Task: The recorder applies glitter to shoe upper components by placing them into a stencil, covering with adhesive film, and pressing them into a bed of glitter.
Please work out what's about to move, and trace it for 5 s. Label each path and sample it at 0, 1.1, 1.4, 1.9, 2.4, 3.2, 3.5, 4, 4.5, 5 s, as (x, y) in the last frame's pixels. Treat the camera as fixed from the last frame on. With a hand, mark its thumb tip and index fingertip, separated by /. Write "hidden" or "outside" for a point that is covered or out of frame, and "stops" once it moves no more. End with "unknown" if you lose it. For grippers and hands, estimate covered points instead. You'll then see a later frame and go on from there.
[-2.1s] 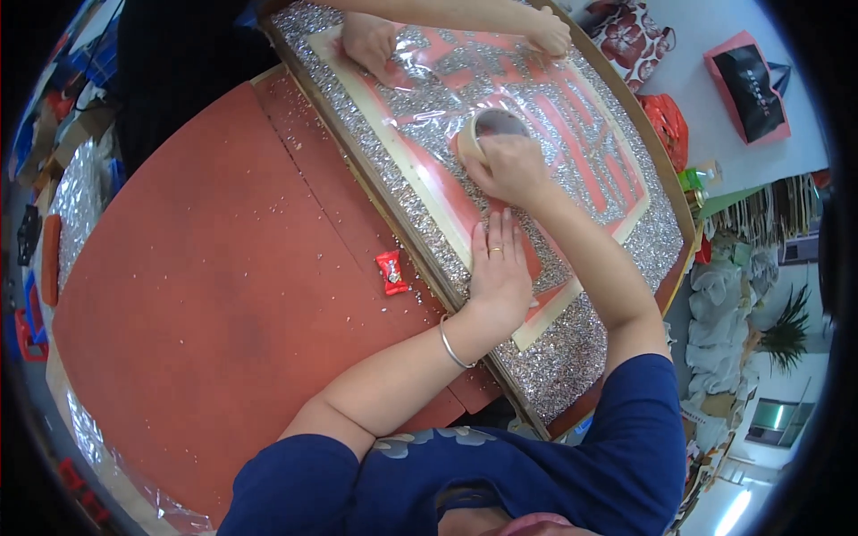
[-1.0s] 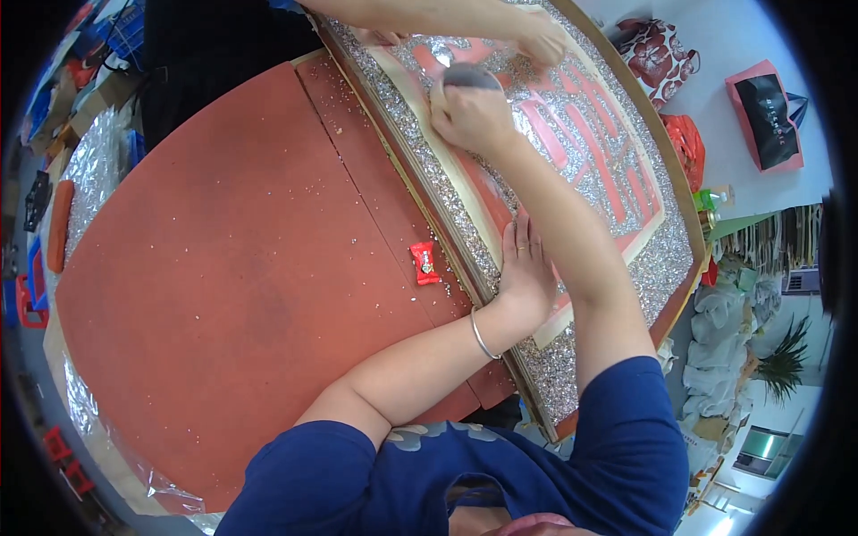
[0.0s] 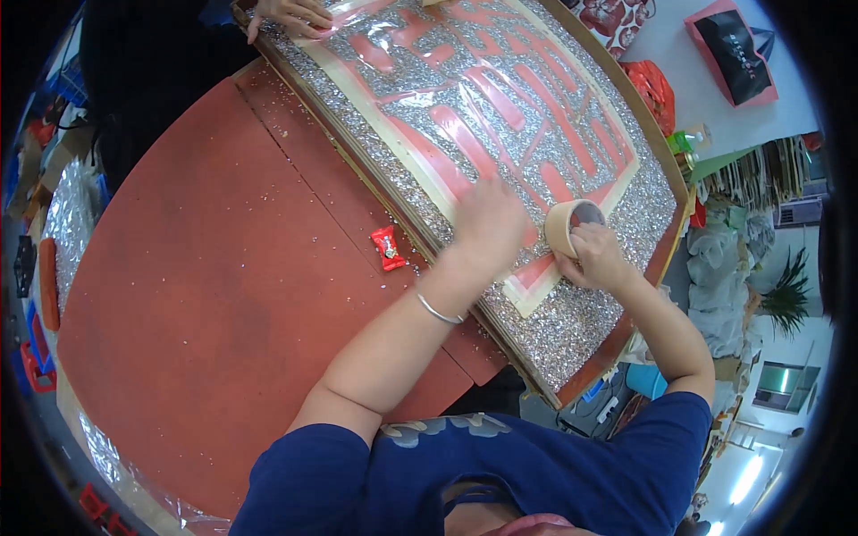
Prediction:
roll of beige tape: (575, 226) (520, 217) (525, 202) (584, 183) (505, 150) (576, 181) (514, 200) (507, 196) (578, 160) (531, 86)
left hand: (507, 214)/(495, 182) (482, 179)/(447, 125) (476, 194)/(458, 151) (493, 195)/(459, 152) (471, 191)/(458, 150) (473, 192)/(470, 153) (467, 188)/(451, 145) (468, 190)/(445, 145) (495, 229)/(476, 162) (493, 236)/(474, 167)
right hand: (562, 252)/(569, 242) (508, 252)/(521, 245) (503, 232)/(516, 228) (560, 204)/(563, 193) (482, 185)/(491, 183) (551, 207)/(554, 200) (498, 224)/(501, 207) (489, 228)/(496, 225) (569, 157)/(575, 167) (513, 95)/(516, 100)

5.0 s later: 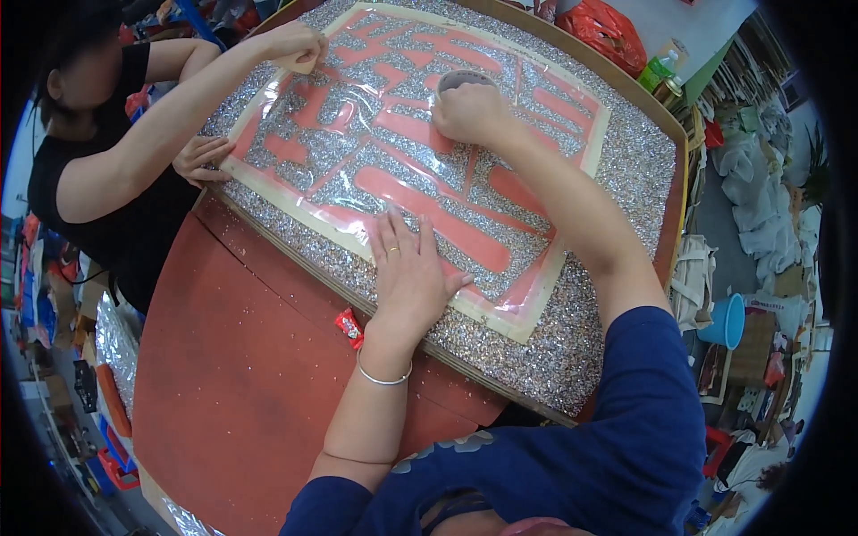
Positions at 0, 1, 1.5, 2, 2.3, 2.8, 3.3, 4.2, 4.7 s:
roll of beige tape: (464, 92) (617, 93) (647, 118) (570, 124) (449, 109) (646, 167) (645, 187) stops
pink stencil with cream border: (418, 145) (418, 145) (418, 145) (418, 145) (418, 145) (418, 145) (418, 145) (397, 135) (473, 72)
clear adhesive film with glitter shapes: (418, 145) (418, 145) (418, 145) (418, 145) (418, 145) (418, 145) (418, 145) (397, 134) (469, 71)
left hand: (464, 275)/(420, 213) (479, 278)/(426, 215) (482, 278)/(429, 211) (476, 284)/(431, 209) (475, 286)/(435, 214) (491, 271)/(426, 208) (526, 273)/(471, 216) (582, 92)/(552, 102) outside
right hand: (445, 113)/(454, 114) (594, 88)/(602, 94) (613, 107)/(626, 108) (550, 129)/(556, 118) (433, 133)/(444, 135) (616, 158)/(630, 158) (583, 157)/(585, 146) (565, 130)/(560, 111) (586, 124)/(587, 97)

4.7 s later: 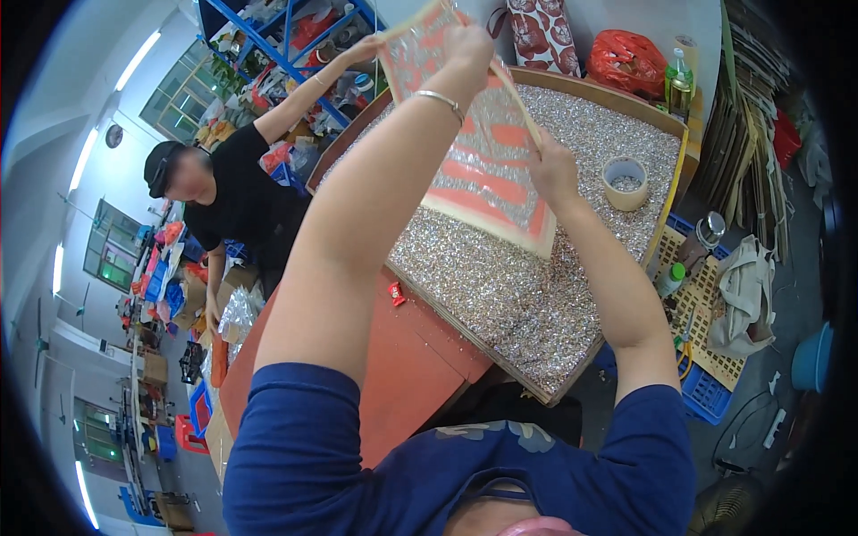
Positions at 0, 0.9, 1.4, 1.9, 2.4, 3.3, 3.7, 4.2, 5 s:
pink stencil with cream border: (472, 134) (446, 67) (443, 85) (278, 297) (327, 382) (315, 386) (325, 380) (333, 382) (347, 393)
clear adhesive film with glitter shapes: (472, 134) (449, 66) (463, 76) (288, 284) (332, 378) (313, 388) (321, 403) stops
left hand: (471, 21)/(478, 32) outside outside (166, 388)/(169, 382) (305, 474)/(304, 467) (296, 501)/(315, 475) (293, 497)/(304, 479) (312, 481)/(314, 483) outside
right hand: (530, 145)/(527, 126) (516, 156)/(522, 157) (369, 193)/(355, 183) (352, 246)/(348, 252) (379, 333)/(378, 325) (318, 487)/(309, 473) (307, 487)/(310, 480) (316, 467)/(323, 464) (469, 473)/(491, 461)

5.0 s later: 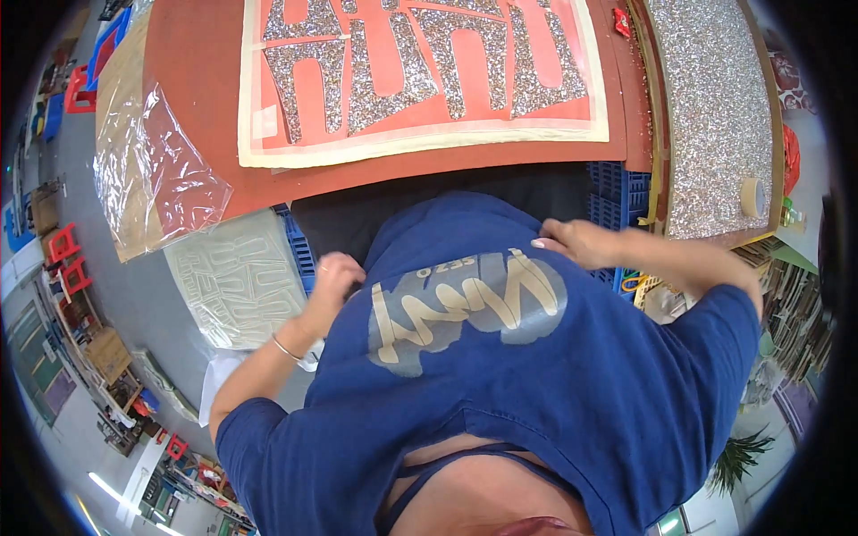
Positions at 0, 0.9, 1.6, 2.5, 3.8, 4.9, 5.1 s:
pink stencil with cream border: (422, 33) (407, 12) outside (374, 19) outside (376, 17) (375, 9)
left hand: (360, 287)/(359, 276) (266, 182)/(251, 170) (408, 144)/(380, 116) (397, 138)/(379, 102) (467, 178)/(440, 116) (508, 158)/(502, 115) (520, 164)/(515, 115)
right hand: (537, 243)/(551, 242) (321, 158)/(303, 125) (399, 39)/(395, 56) outside outside (600, 61)/(596, 19) (533, 132)/(528, 98)

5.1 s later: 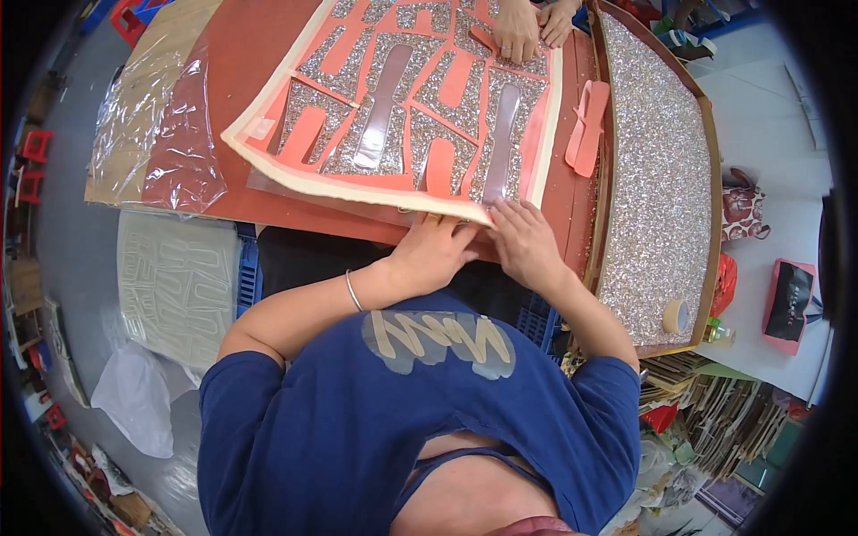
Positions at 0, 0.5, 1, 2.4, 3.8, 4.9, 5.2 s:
pink stencil with cream border: (409, 96) (505, 25) (414, 97) (421, 62) (433, 78) (678, 71) (675, 81)
left hand: (473, 259)/(480, 218) (480, 268)/(477, 227) (500, 237)/(501, 213) (349, 110)/(343, 94) (345, 42)/(341, 38) (383, 80)/(350, 55) (385, 84)/(353, 55)
right hand: (490, 236)/(495, 207) (688, 20)/(685, 9) (485, 117)/(490, 118) (377, 139)/(377, 94) (343, 167)/(325, 116) (805, 242)/(806, 224) unknown

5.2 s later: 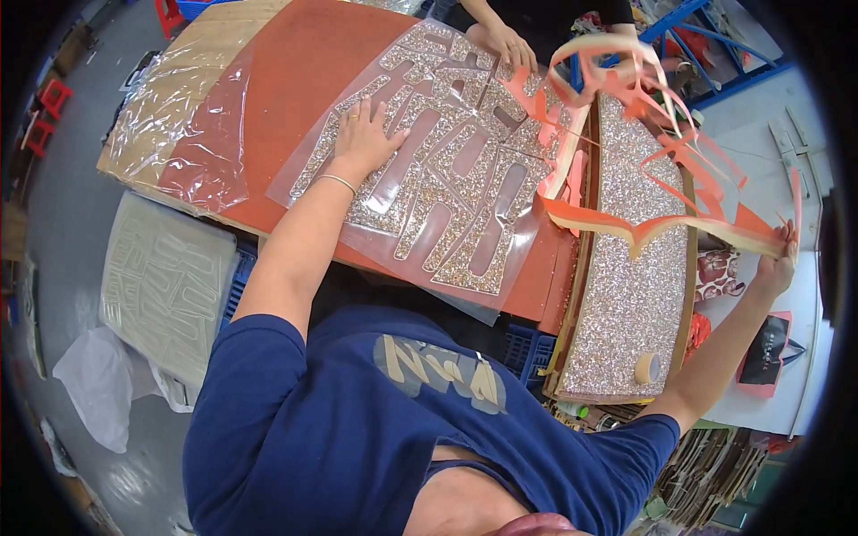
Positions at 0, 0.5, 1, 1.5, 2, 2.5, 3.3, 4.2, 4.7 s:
pink stencil with cream border: (657, 150) (657, 139) (658, 134) (655, 127) (657, 132) (656, 140) (670, 146) (730, 204) (735, 225)
right hand: (793, 244)/(791, 225) (814, 211)/(810, 187) (810, 193)/(802, 170) (816, 178)/(806, 152) (811, 171)/(802, 148) (817, 186)/(809, 164) (816, 195)/(816, 179) unknown

